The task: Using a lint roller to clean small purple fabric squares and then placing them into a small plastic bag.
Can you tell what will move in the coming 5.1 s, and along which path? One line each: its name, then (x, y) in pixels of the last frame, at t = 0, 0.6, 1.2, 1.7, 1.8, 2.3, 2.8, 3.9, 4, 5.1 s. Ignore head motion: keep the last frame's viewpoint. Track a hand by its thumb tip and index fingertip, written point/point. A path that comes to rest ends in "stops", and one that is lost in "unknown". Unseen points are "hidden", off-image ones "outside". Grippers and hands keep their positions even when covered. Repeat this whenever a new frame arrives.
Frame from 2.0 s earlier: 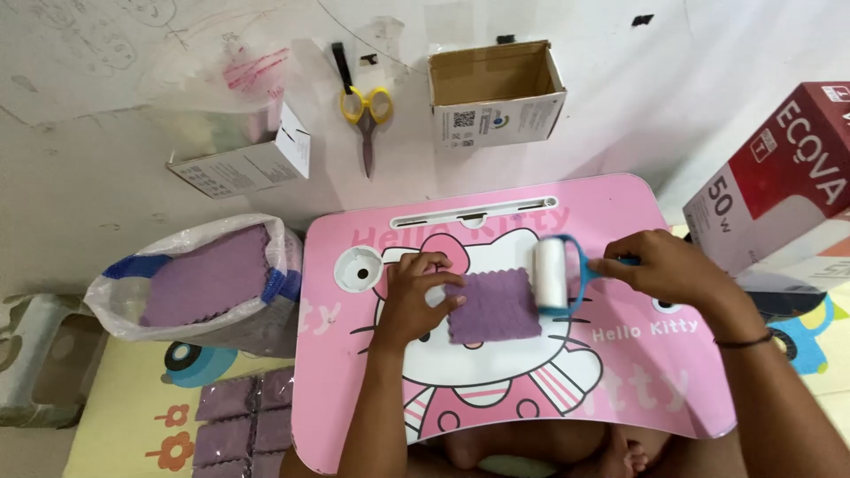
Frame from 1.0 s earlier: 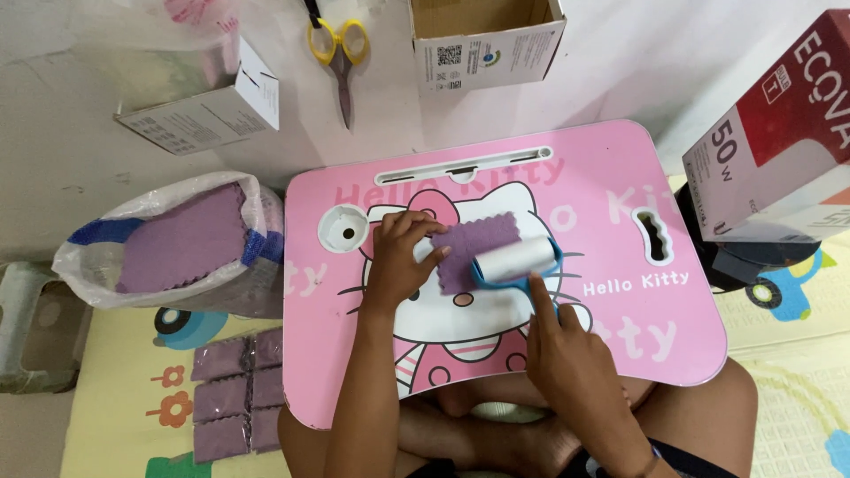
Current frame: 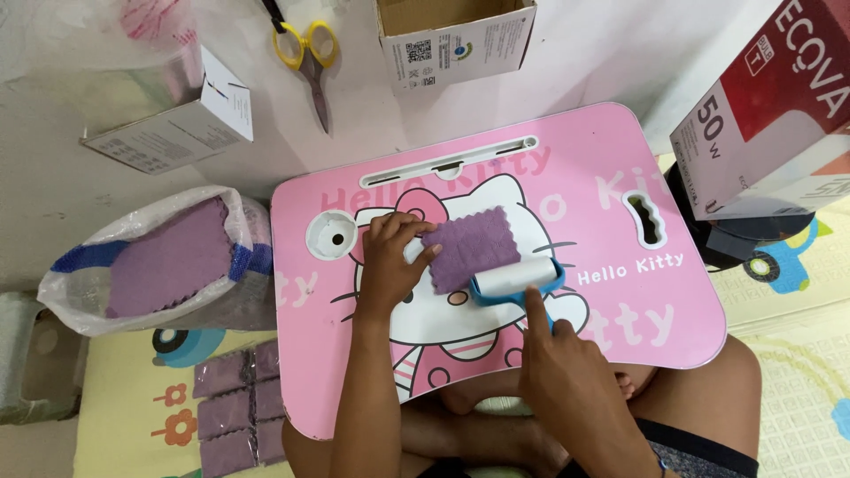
blue-handled lint roller: (519, 283) (511, 259) (501, 263) (499, 258) (491, 233) (504, 258) (475, 278) (445, 235) (444, 237) (474, 258)
purple fabric square: (470, 247) (464, 238) (459, 241) (460, 240) (458, 258) (455, 243) (460, 244) (474, 250) (474, 250) (441, 261)
left hand: (442, 251)/(435, 229) (437, 246)/(434, 222) (434, 247)/(436, 225) (435, 245)/(436, 223) (434, 247)/(435, 225) (432, 247)/(431, 223) (438, 260)/(428, 241) (390, 226)/(409, 215) (390, 227)/(408, 215) (426, 247)/(430, 239)
right hand: (532, 353)/(535, 289) (526, 300)/(529, 255) (516, 322)/(519, 267) (509, 312)/(514, 261) (504, 288)/(505, 237) (520, 315)/(523, 262) (504, 329)/(494, 281) (475, 284)/(457, 241) (480, 291)/(460, 245) (537, 300)/(511, 246)

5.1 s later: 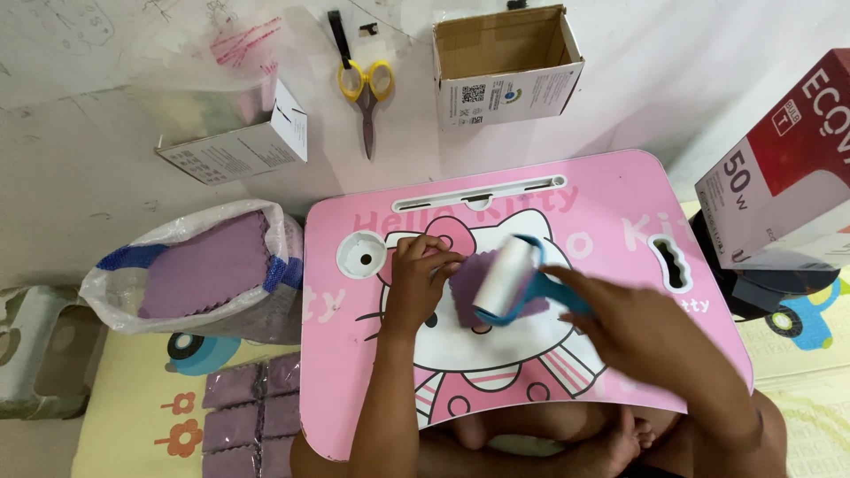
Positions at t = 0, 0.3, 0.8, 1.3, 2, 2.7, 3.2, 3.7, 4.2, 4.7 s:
blue-handled lint roller: (513, 280) (477, 273) (530, 266) (552, 282) (509, 294) (525, 268) (475, 275) (545, 267) (541, 289) (484, 299)
purple fabric square: (478, 281) (510, 292) (492, 286) (498, 285) (473, 288) (501, 289) (501, 289) (497, 288) (496, 288) (516, 272)
left hand: (459, 267)/(464, 259) (438, 249)/(450, 234) (458, 269)/(462, 250) (459, 270)/(462, 255) (452, 264)/(458, 257) (444, 249)/(454, 240) (430, 248)/(450, 234) (455, 264)/(457, 254) stops
right hand: (575, 326)/(550, 271) (534, 273)/(503, 255) (591, 272)/(556, 246) (628, 289)/(578, 266) (568, 296)/(536, 277) (582, 259)/(541, 245) (524, 270)/(493, 263) (615, 270)/(571, 250) (608, 296)/(559, 276) (542, 304)/(511, 283)

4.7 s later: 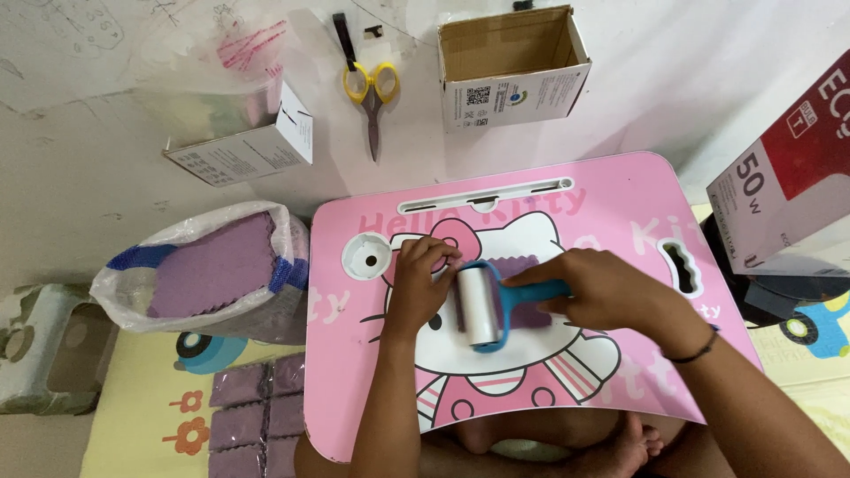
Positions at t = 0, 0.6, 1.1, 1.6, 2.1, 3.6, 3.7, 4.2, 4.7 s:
blue-handled lint roller: (486, 304) (584, 226) (581, 200) (584, 199) (585, 197) (526, 253) (506, 275) (555, 270) (530, 277)
purple fabric square: (517, 279) (508, 295) (506, 283) (491, 255) (524, 294) (509, 301) (530, 302) (506, 296) (495, 299)
left hand: (458, 264)/(461, 258) (467, 268)/(463, 267) (460, 257)/(453, 262) (451, 235)/(444, 225) (507, 314)/(502, 282) (461, 265)/(462, 257) (463, 268)/(462, 256) (462, 270)/(461, 254) (443, 250)/(457, 246)
right hand: (545, 310)/(513, 289) (628, 263)/(615, 229) (609, 243)/(613, 207) (609, 240)/(612, 205) (609, 239)/(613, 208) (572, 248)/(584, 271) (543, 264)/(565, 276) (589, 261)/(626, 272) (554, 262)/(589, 270)

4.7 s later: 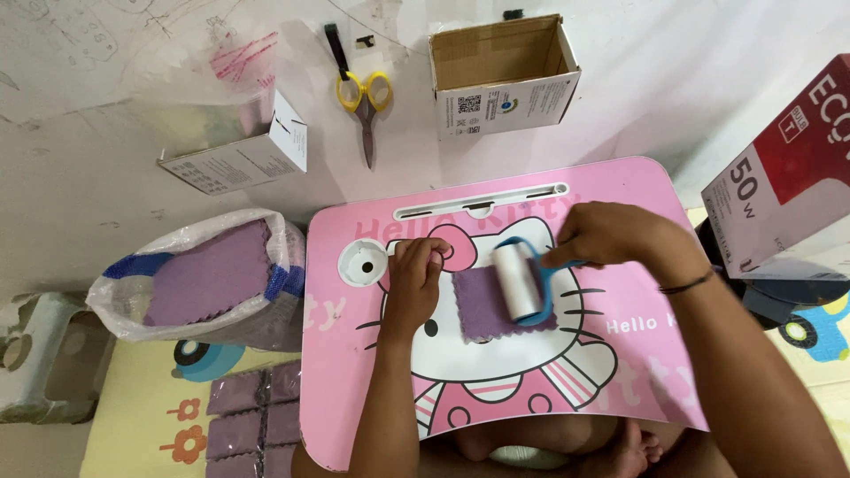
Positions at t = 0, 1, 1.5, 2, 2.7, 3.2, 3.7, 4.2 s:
blue-handled lint roller: (525, 280) (542, 279) (553, 297) (499, 317) (557, 304) (540, 275) (470, 296) (581, 214)
purple fabric square: (490, 303) (494, 301) (496, 299) (504, 293) (497, 301) (500, 308) stops
left hand: (438, 255)/(451, 250) (458, 275)/(453, 256) (457, 274)/(454, 256) (434, 261)/(452, 257) (465, 277)/(454, 264) (463, 273)/(459, 259) (434, 253)/(450, 251) (466, 275)/(459, 275)
right hand: (548, 265)/(583, 273) (573, 263)/(617, 279) (575, 283)/(606, 282) (526, 299)/(559, 310) (591, 294)/(634, 312) (566, 255)/(601, 261) (496, 277)/(524, 286) (616, 224)/(620, 242)

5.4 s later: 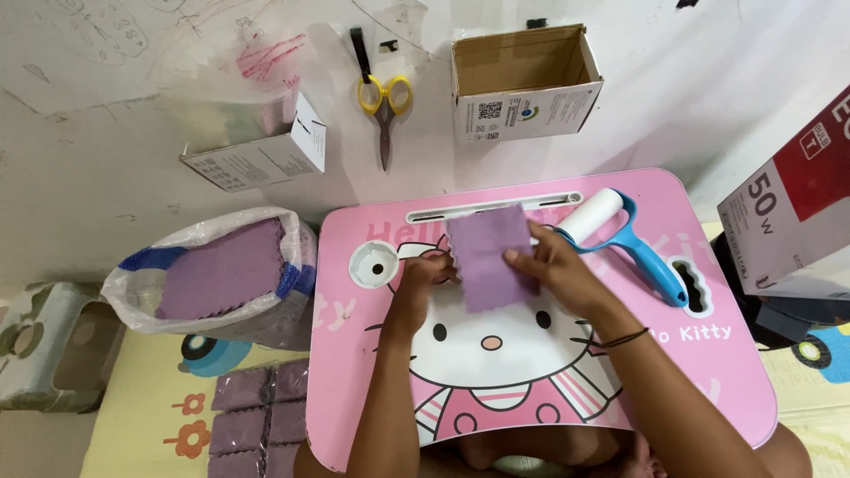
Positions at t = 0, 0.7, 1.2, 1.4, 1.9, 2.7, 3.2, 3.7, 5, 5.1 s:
blue-handled lint roller: (600, 223) (600, 223) (600, 223) (600, 223) (600, 223) (600, 223) (587, 227) (492, 290) (498, 289) (491, 290)
purple fabric square: (491, 256) (489, 276) (491, 287) (490, 288) (488, 283) (489, 282) (495, 293) (505, 291) (470, 296) (470, 296)
left hand: (454, 260)/(461, 282) (459, 279)/(451, 290) (446, 283)/(464, 270) (446, 284)/(463, 270) (447, 278)/(465, 264) (469, 276)/(467, 265) (471, 279)/(470, 275) (459, 282)/(457, 271) (447, 264)/(455, 261) (447, 262)/(455, 260)
right hand: (509, 256)/(507, 239) (517, 275)/(495, 260) (518, 272)/(507, 282) (518, 275)/(503, 284) (516, 282)/(500, 275) (563, 260)/(556, 245) (625, 256)/(630, 234) (537, 285)/(521, 279) (547, 289)/(517, 274) (537, 292)/(509, 276)

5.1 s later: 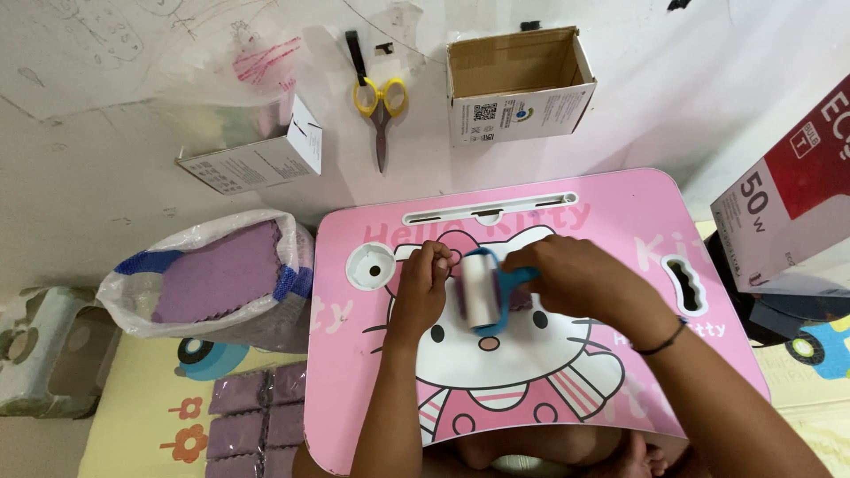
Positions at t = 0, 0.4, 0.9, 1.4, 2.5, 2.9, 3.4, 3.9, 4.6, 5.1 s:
blue-handled lint roller: (487, 288) (518, 286) (567, 285) (542, 284) (486, 296) (500, 295) (500, 281) (487, 290) (515, 317) (503, 316)
purple fabric square: (509, 292) (478, 292) (495, 297) (494, 303) (480, 315) stops
left hand: (444, 261)/(452, 259) (464, 289)/(464, 272) (460, 275)/(462, 259) (470, 291)/(474, 276) (443, 259)/(463, 253) (444, 258)/(462, 252) (437, 259)/(457, 254) (439, 260)/(458, 255) stops
right hand: (534, 289)/(505, 274) (562, 287)/(550, 276) (622, 297)/(606, 270) (598, 291)/(576, 263) (535, 297)/(510, 279) (552, 295)/(528, 282) (544, 280)/(529, 264) (530, 293)/(509, 279) (571, 333)/(537, 303) (547, 326)/(527, 314)

